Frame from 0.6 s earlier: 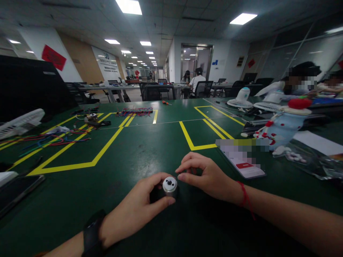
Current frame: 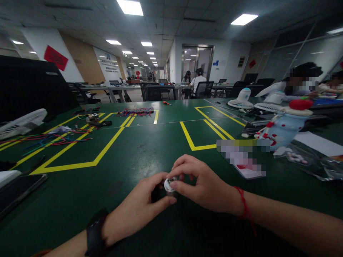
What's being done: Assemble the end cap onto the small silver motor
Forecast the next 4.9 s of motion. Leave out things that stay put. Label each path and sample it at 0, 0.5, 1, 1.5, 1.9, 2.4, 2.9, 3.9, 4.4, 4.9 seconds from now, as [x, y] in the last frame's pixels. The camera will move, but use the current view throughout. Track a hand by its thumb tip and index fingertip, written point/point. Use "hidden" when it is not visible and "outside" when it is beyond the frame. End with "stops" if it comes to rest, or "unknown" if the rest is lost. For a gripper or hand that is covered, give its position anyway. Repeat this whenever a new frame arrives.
small dark metal end cap: [170, 181] [172, 181] [172, 181] [171, 180] [186, 189] [188, 192] [185, 189] [171, 181] stops
right hand: [175, 183]/[169, 177] [191, 157]/[190, 162] [178, 178]/[176, 176] [174, 183]/[171, 177] [190, 194]/[186, 190] [194, 155]/[191, 158] [188, 193]/[185, 187] [187, 164]/[184, 162] [190, 160]/[190, 164] [188, 166]/[188, 168]

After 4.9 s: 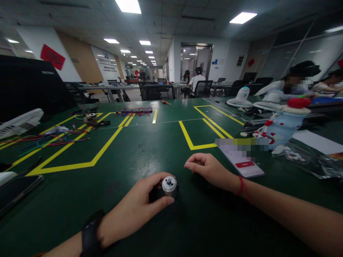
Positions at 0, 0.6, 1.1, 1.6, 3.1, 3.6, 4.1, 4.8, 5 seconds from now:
small dark metal end cap: [169, 181] [168, 179] [185, 192] [169, 181] [169, 181] [169, 181] [178, 176] [187, 191] [187, 191]
right hand: [186, 165]/[186, 168] [172, 179]/[169, 177] [191, 196]/[183, 191] [194, 158]/[191, 158] [192, 152]/[190, 158] [185, 163]/[184, 166] [181, 179]/[178, 176] [198, 147]/[192, 151] [193, 157]/[189, 157]

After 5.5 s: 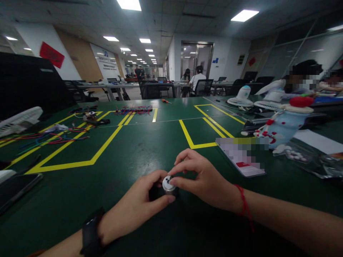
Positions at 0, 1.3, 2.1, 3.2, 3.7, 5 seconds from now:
small dark metal end cap: [170, 178] [169, 180] [185, 190] [171, 177] [169, 180] [170, 181]
right hand: [173, 181]/[170, 175] [188, 158]/[186, 161] [191, 194]/[186, 191] [174, 180]/[172, 175] [173, 180]/[168, 174] [174, 176]/[174, 175]

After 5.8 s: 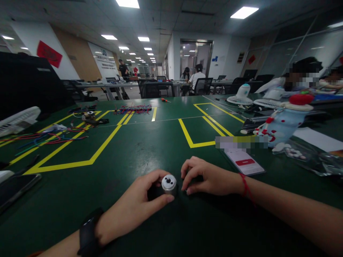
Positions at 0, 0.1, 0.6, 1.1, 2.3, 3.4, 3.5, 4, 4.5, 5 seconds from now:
small dark metal end cap: [185, 191] [186, 191] [186, 191] [176, 174] [169, 180] [187, 188] [187, 188] [188, 188] [172, 176] [169, 179]
right hand: [189, 196]/[184, 194] [190, 198]/[184, 194] [192, 153]/[190, 156] [179, 180]/[177, 175] [191, 149]/[189, 155] [191, 191]/[188, 189] [191, 191]/[187, 187] [194, 154]/[192, 154] [175, 181]/[173, 175] [183, 164]/[181, 165]

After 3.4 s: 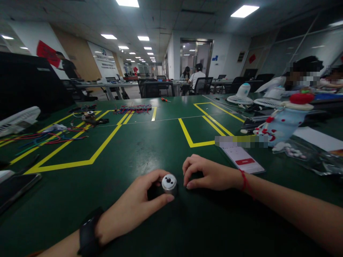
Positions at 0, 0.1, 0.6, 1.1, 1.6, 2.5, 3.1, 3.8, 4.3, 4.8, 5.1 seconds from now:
small dark metal end cap: [186, 187] [186, 188] [187, 187] [171, 175] [168, 179] [168, 179] [168, 179] [179, 175] [188, 188] [188, 188] [174, 176]
right hand: [190, 190]/[187, 188] [191, 190]/[186, 187] [193, 153]/[191, 153] [174, 180]/[172, 174] [182, 163]/[180, 164] [180, 172]/[168, 170] [201, 143]/[195, 147] [183, 178]/[179, 176] [194, 167]/[186, 164] [191, 189]/[187, 184] [178, 181]/[176, 177]

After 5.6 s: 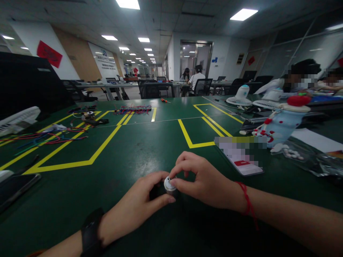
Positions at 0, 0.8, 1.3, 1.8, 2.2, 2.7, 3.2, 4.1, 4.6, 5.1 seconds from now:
small dark metal end cap: [170, 179] [170, 180] [170, 180] [183, 188] [186, 190] [186, 190] [169, 180] [170, 180] [170, 176] [184, 190]
right hand: [174, 182]/[170, 180] [191, 155]/[188, 161] [174, 181]/[170, 174] [189, 193]/[183, 189] [196, 153]/[192, 152] [190, 192]/[186, 185] [173, 183]/[169, 180] [195, 148]/[192, 154] [173, 177]/[170, 174] [189, 195]/[183, 190]

